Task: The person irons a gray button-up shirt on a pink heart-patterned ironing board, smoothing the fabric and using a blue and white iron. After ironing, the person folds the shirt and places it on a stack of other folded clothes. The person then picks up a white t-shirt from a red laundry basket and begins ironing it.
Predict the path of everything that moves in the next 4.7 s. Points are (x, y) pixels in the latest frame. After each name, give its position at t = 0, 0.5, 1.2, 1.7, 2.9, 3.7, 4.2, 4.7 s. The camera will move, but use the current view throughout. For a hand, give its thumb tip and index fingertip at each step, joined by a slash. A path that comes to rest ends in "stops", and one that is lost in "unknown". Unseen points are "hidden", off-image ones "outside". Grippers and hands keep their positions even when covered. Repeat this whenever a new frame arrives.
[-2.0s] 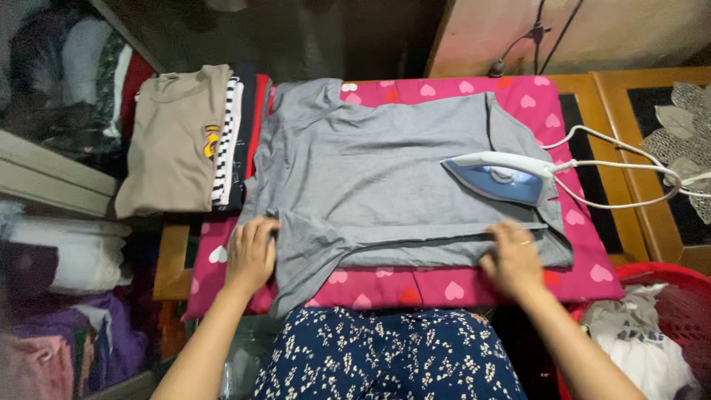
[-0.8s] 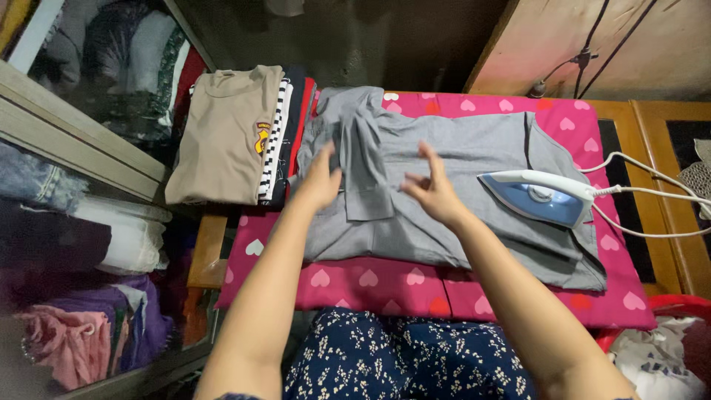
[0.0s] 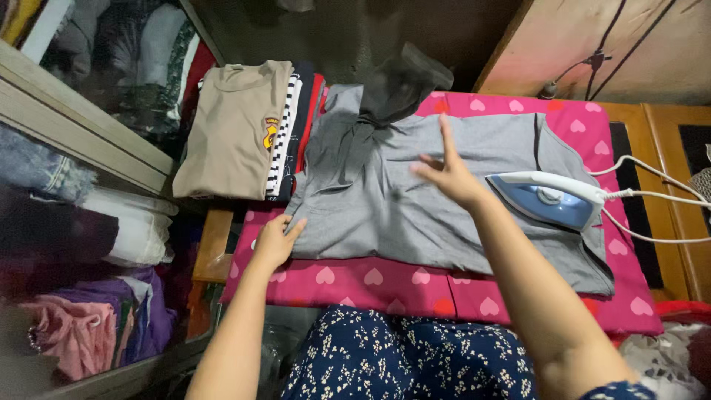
gray button-up shirt: (439, 194) (437, 196) (434, 194) (448, 195) (425, 203) (425, 208) (421, 210) (439, 208)
blue and white iron: (549, 198) (549, 198) (549, 198) (549, 198) (519, 284) (569, 300) (562, 265) (528, 242)
left hand: (303, 222)/(295, 224) (297, 240)/(279, 232) (282, 251)/(269, 228) (435, 268)/(444, 237) (424, 276)/(434, 254) (427, 279)/(439, 247) (426, 280)/(436, 247) (381, 279)/(388, 247)
right hand: (413, 182)/(430, 135) (444, 282)/(430, 263) (577, 302)/(562, 278) (481, 282)/(475, 254) (504, 294)/(538, 283) (551, 312)/(586, 307) (552, 273)/(580, 262) (513, 241)/(548, 243)

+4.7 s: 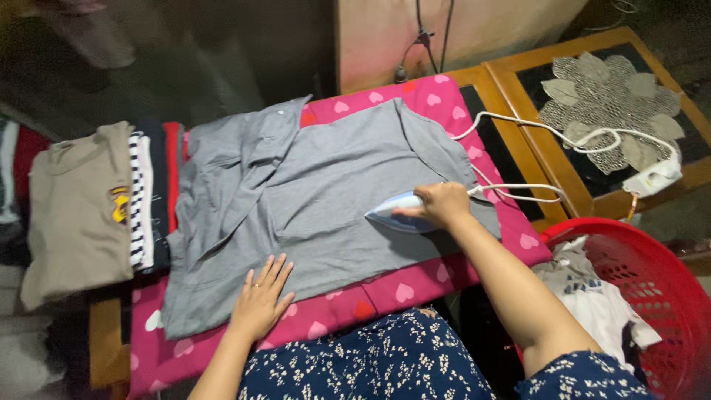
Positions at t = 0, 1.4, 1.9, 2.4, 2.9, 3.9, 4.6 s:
gray button-up shirt: (328, 206) (327, 205) (303, 195) (298, 197) (300, 196) (304, 197) (317, 192)
blue and white iron: (411, 210) (311, 261) (225, 290) (298, 261) (264, 273) (276, 268) (372, 235)
left hand: (294, 296)/(290, 262) (204, 322)/(193, 303) (170, 312)/(166, 311) (167, 311)/(164, 310) (166, 310)/(163, 308) (180, 296)/(172, 292) (181, 291)/(173, 281)
right hand: (396, 215)/(427, 205) (284, 275)/(308, 248) (199, 313)/(226, 283) (269, 278)/(294, 250) (238, 292)/(260, 263) (250, 285)/(275, 258) (346, 245)/(369, 224)

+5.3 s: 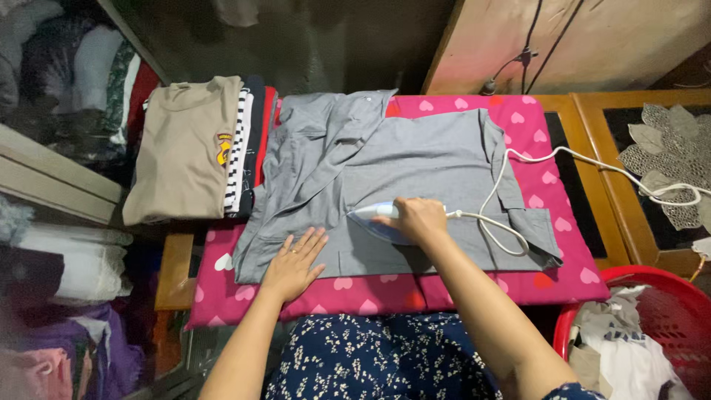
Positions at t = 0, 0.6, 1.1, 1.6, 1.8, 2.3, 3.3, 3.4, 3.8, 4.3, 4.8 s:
gray button-up shirt: (389, 187) (391, 201) (393, 204) (389, 200) (389, 202) (392, 200) (397, 200) (399, 199) (407, 200) (403, 203) (395, 205)
blue and white iron: (391, 219) (459, 233) (495, 261) (536, 241) (540, 273) (525, 231) (452, 241) (438, 224) (420, 261) (403, 257) (487, 235)
left hand: (323, 268)/(325, 237) (364, 265)/(375, 243) (409, 262)/(415, 236) (408, 262)/(416, 234) (408, 263)/(416, 235) (408, 263)/(415, 236) (369, 253)/(370, 224) (365, 252)/(367, 223) (345, 249)/(347, 222) (349, 248)/(354, 222) (397, 263)/(398, 230)
right hand: (373, 225)/(401, 215) (441, 235)/(471, 231) (479, 270)/(506, 265) (529, 250)/(550, 238) (529, 292)/(554, 281) (514, 239)/(539, 230) (437, 258)/(460, 244) (421, 237)/(446, 226) (406, 282)/(423, 262) (386, 271)/(408, 252) (473, 244)/(498, 235)

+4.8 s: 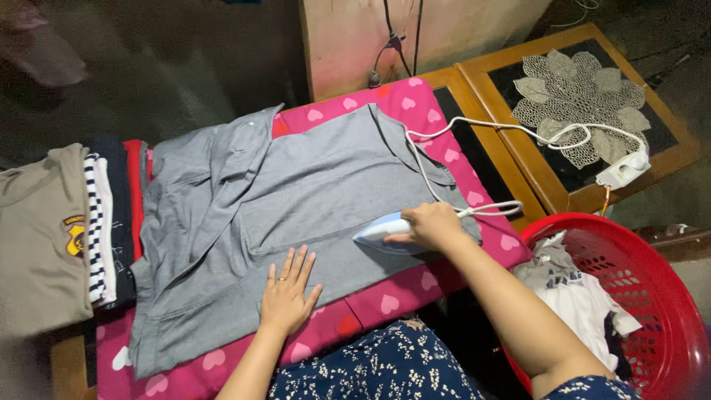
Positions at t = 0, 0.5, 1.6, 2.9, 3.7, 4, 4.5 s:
gray button-up shirt: (300, 228) (295, 228) (307, 204) (301, 206) (307, 216) (297, 229) (304, 223)
blue and white iron: (398, 231) (437, 221) (276, 279) (270, 265) (336, 287) (410, 240) (405, 217)
left hand: (320, 287)/(311, 253) (320, 288)/(310, 254) (173, 333)/(164, 318) (170, 334)/(152, 312) (278, 282)/(283, 258) (331, 295)/(332, 262) (328, 293)/(327, 259)
right hand: (386, 245)/(409, 226) (427, 234)/(452, 219) (270, 291)/(290, 263) (271, 268)/(288, 239) (329, 301)/(347, 275) (402, 249)/(425, 233) (400, 224)/(418, 204)

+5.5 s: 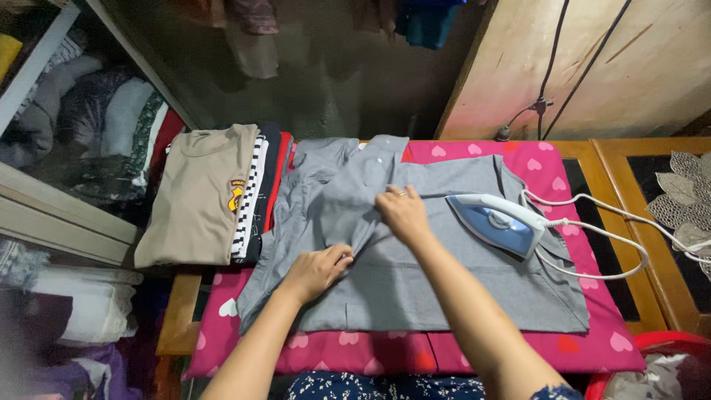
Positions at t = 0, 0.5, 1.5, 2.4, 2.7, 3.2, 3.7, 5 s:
blue and white iron: (498, 222) (498, 222) (498, 222) (498, 222) (491, 215) (402, 297) (355, 293) (358, 294)
left hand: (350, 260)/(347, 253) (325, 295)/(332, 288) (278, 315)/(288, 306) (367, 291)/(366, 256) (324, 283)/(321, 264) (285, 288)/(280, 288) (282, 285)/(276, 290) (296, 282)/(291, 282)
right hand: (381, 211)/(380, 203) (500, 232)/(494, 228) (543, 312)/(530, 298) (497, 255)/(524, 225) (472, 205)/(494, 194) (381, 304)/(404, 291) (335, 298)/(360, 281) (339, 303)/(363, 288)

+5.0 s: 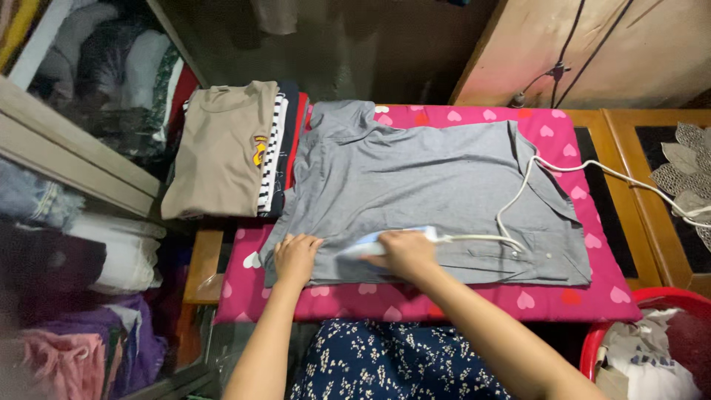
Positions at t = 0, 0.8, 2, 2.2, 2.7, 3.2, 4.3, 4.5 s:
gray button-up shirt: (424, 200) (427, 201) (419, 211) (418, 213) (412, 216) (417, 215) (424, 205) (420, 211)
blue and white iron: (384, 249) (379, 243) (472, 226) (475, 248) (480, 236) (497, 246) (460, 242) (448, 240)
left hand: (320, 241)/(314, 243) (326, 247)/(321, 244) (370, 257)/(375, 232) (370, 257)/(376, 232) (393, 268)/(395, 237) (390, 269)/(392, 238) (305, 258)/(304, 250) (338, 256)/(347, 240)
right hand: (365, 259)/(387, 246) (360, 268)/(375, 245) (454, 222)/(478, 219) (460, 252)/(479, 240) (466, 235)/(493, 236) (482, 250)/(503, 239) (438, 243)/(462, 234) (430, 249)/(452, 237)

